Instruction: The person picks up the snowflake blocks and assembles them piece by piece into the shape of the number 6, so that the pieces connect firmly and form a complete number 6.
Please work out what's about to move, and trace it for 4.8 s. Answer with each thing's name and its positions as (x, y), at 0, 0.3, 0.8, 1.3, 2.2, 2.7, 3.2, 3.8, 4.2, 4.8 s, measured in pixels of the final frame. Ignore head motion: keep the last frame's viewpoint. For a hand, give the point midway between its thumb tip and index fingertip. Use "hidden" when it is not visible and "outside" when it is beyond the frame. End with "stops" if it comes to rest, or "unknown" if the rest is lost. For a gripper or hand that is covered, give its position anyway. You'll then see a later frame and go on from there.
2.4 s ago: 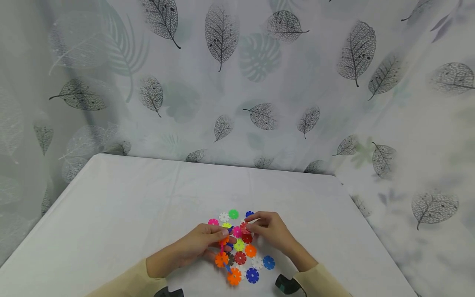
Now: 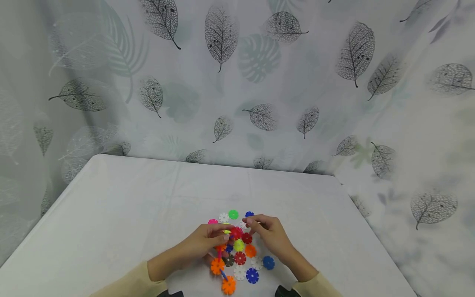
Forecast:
red snowflake block: (236, 233) (229, 230) (228, 230) (227, 230) (227, 230) (231, 231) (232, 233) (232, 234) (231, 236) (231, 239)
orange snowflake block: (251, 251) (251, 251) (251, 251) (251, 251) (250, 250) (246, 240) (243, 235) (242, 234) (240, 234) (240, 239)
left hand: (234, 233) (230, 229) (228, 229) (228, 230) (228, 230) (231, 231) (232, 233) (233, 235) (233, 236) (235, 243)
right hand: (247, 221) (255, 217) (258, 222) (255, 239) (252, 252) (248, 241) (245, 237) (244, 237) (242, 238) (240, 242)

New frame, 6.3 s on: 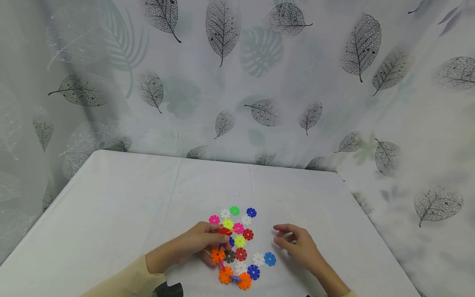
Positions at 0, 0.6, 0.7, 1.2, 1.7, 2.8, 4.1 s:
light blue snowflake block: (270, 259) (270, 259) (270, 259) (267, 256) (253, 236) (244, 234) (237, 234)
right hand: (275, 235) (273, 255) (273, 257) (269, 256) (255, 234) (247, 233) (247, 231)

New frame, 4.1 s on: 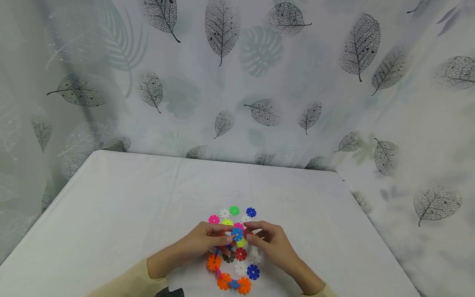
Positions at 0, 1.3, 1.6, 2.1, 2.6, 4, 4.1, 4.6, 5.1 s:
light blue snowflake block: (237, 234) (231, 230) (231, 229) (234, 229) (236, 229) (235, 233) (235, 233) (229, 231) (226, 228)
white snowflake block: (255, 258) (255, 258) (255, 258) (252, 253) (248, 236) (243, 235) (243, 235) (237, 234) (235, 230)
left hand: (236, 234) (231, 228) (230, 227) (233, 228) (235, 229) (235, 233) (234, 233) (230, 231) (228, 227)
right hand: (247, 231) (259, 249) (257, 256) (255, 253) (250, 239) (246, 239) (245, 240) (243, 237) (255, 229)

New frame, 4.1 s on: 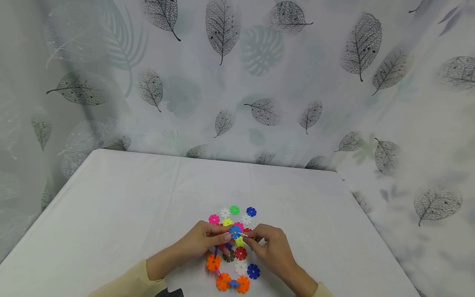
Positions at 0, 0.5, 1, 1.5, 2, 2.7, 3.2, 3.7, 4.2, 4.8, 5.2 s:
chain of linked snowflake blocks: (214, 262) (210, 261) (210, 262) (206, 258) (204, 256) (205, 259) stops
red snowflake block: hidden (215, 245) (213, 243) (209, 239) (207, 237) (208, 240) (210, 242) stops
light blue snowflake block: (235, 233) (229, 231) (226, 228) (221, 223) (219, 221) (219, 224) (226, 224) stops
white snowflake block: (243, 234) (238, 233) (235, 229) (230, 225) (228, 223) (228, 224) (235, 225) stops
dark blue snowflake block: (254, 271) (254, 271) (254, 271) (254, 271) (254, 271) (254, 265) (251, 238) (246, 232) stops
left hand: (235, 233) (230, 230) (229, 227) (224, 224) (221, 223) (221, 224) (228, 224) (227, 223) (228, 224) (228, 227) (228, 229)
right hand: (246, 239) (243, 236) (255, 229) (268, 230) (262, 251) (258, 266) (253, 238) (248, 230) stops

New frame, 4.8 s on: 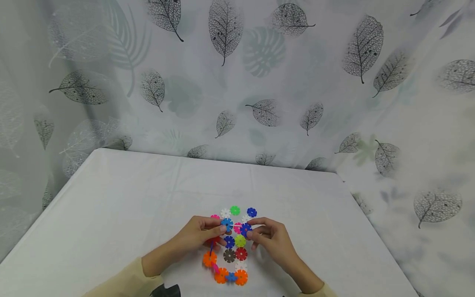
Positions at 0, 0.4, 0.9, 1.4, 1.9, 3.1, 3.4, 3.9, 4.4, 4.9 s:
red snowflake block: (213, 242) (212, 243) (212, 244) (209, 243) (206, 244) stops
light blue snowflake block: (226, 224) (227, 225) (227, 226) (223, 225) (217, 225) (212, 221) stops
white snowflake block: (236, 225) (236, 227) (236, 228) (231, 229) (226, 225) hidden hidden hidden hidden hidden
dark blue snowflake block: (246, 230) (246, 229) (244, 229) (239, 232) (235, 228) (231, 221) stops
left hand: (229, 227) (229, 229) (230, 233) (230, 232) (233, 225) (229, 219) stops

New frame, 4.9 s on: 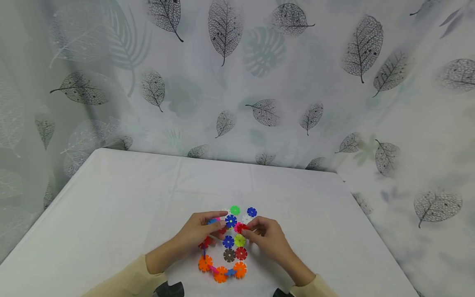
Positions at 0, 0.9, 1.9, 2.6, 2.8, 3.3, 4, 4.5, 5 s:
red snowflake block: (204, 243) (204, 245) (208, 249) (200, 244) (201, 244) (201, 243) (199, 245) (194, 247) (192, 251)
light blue snowflake block: (212, 221) (214, 223) (214, 229) (208, 223) (208, 224) (209, 227) (209, 230) (204, 231) (201, 234)
dark blue snowflake block: (231, 221) (232, 223) (232, 226) (226, 221) (226, 221) (224, 219) (222, 218) (216, 219) (214, 220)
red snowflake block: (242, 229) (240, 228) (239, 232) (234, 227) (234, 226) (232, 223) (230, 223) (225, 223) (222, 223)
left hand: (228, 218) (231, 220) (231, 226) (225, 218) (224, 219) (222, 218) (221, 220) (218, 218) (216, 217)
right hand: (245, 232) (241, 233) (241, 236) (243, 223) (250, 216) (255, 211) (251, 219) stops

